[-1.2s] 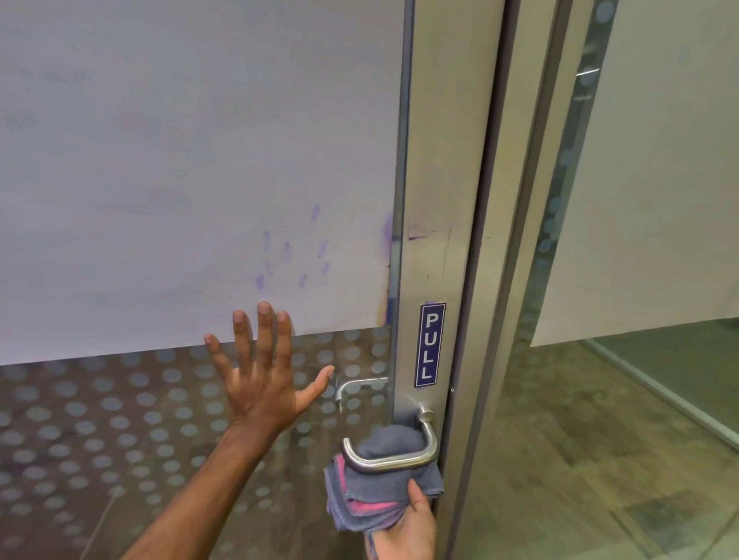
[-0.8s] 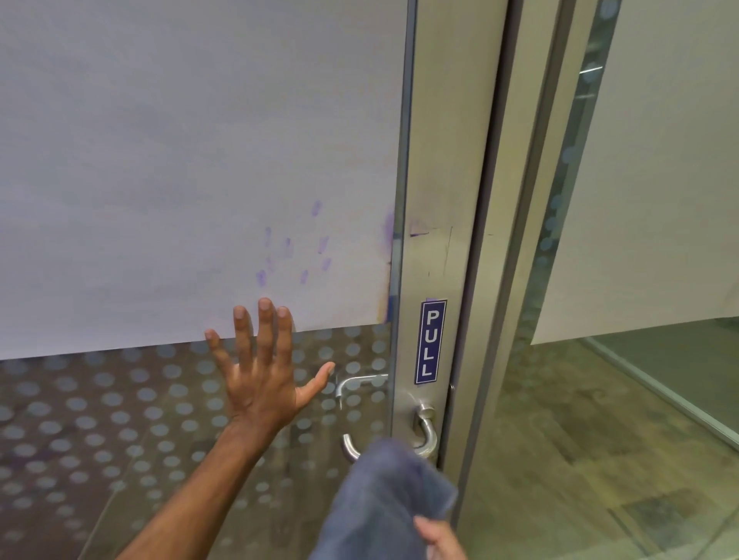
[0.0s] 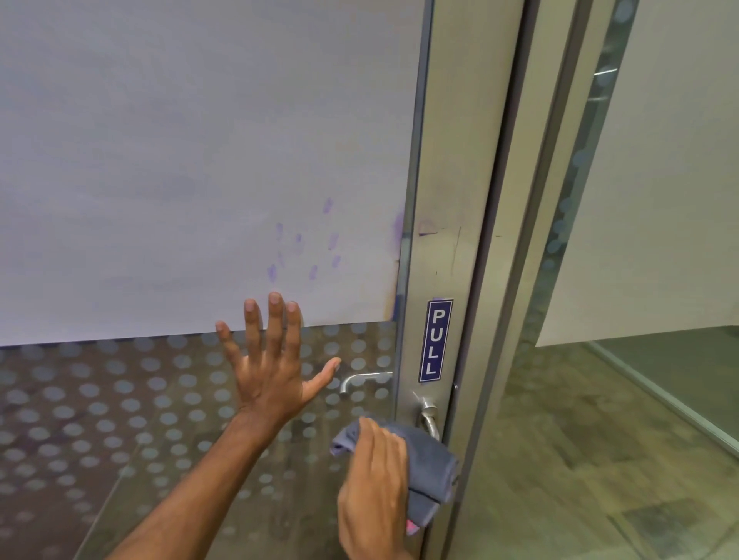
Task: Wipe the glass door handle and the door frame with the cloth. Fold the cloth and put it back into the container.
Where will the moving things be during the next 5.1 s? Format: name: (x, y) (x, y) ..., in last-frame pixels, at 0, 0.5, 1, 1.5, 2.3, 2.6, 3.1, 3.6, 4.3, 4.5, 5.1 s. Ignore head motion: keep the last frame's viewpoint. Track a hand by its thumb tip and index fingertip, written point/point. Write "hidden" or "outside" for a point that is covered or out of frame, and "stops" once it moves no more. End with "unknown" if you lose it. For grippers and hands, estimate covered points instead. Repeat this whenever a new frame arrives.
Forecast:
grey-blue cloth with pink trim: (410, 468) (435, 436) (450, 502) outside outside hidden hidden hidden hidden hidden hidden
left hand: (335, 352)/(287, 299) (336, 355)/(287, 298) (332, 360)/(286, 305) (378, 536)/(384, 521) outside outside unknown
right hand: (349, 473)/(358, 433) (392, 440)/(391, 433) (457, 487)/(447, 458) (443, 529)/(439, 505) outside outside unknown

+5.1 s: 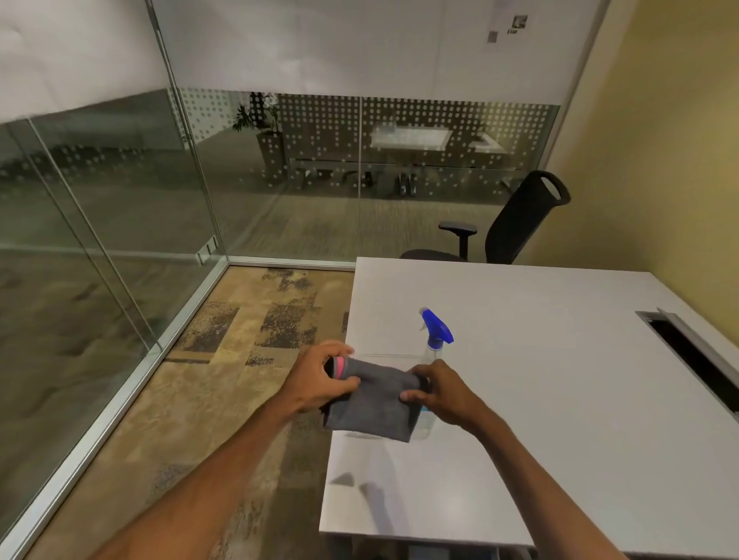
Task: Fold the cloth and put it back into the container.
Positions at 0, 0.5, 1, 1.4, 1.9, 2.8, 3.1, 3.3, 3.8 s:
grey-blue cloth with pink trim: (374, 400) (374, 374) (380, 366) (381, 378) (379, 380) (380, 402) (380, 403) (380, 401) (371, 391)
left hand: (358, 382)/(349, 374) (368, 344)/(367, 336) (375, 349)/(362, 336) (372, 365)/(370, 351) (368, 370)/(376, 352) (378, 415)/(376, 381) (377, 420)/(377, 380) (380, 411)/(377, 375) (361, 363)/(349, 339)
right hand: (396, 393)/(408, 390) (370, 381)/(374, 365) (376, 370)/(397, 353) (381, 376)/(392, 366) (375, 392)/(390, 370) (381, 407)/(379, 374) (382, 410)/(379, 370) (386, 398)/(386, 368) (368, 374)/(380, 357)

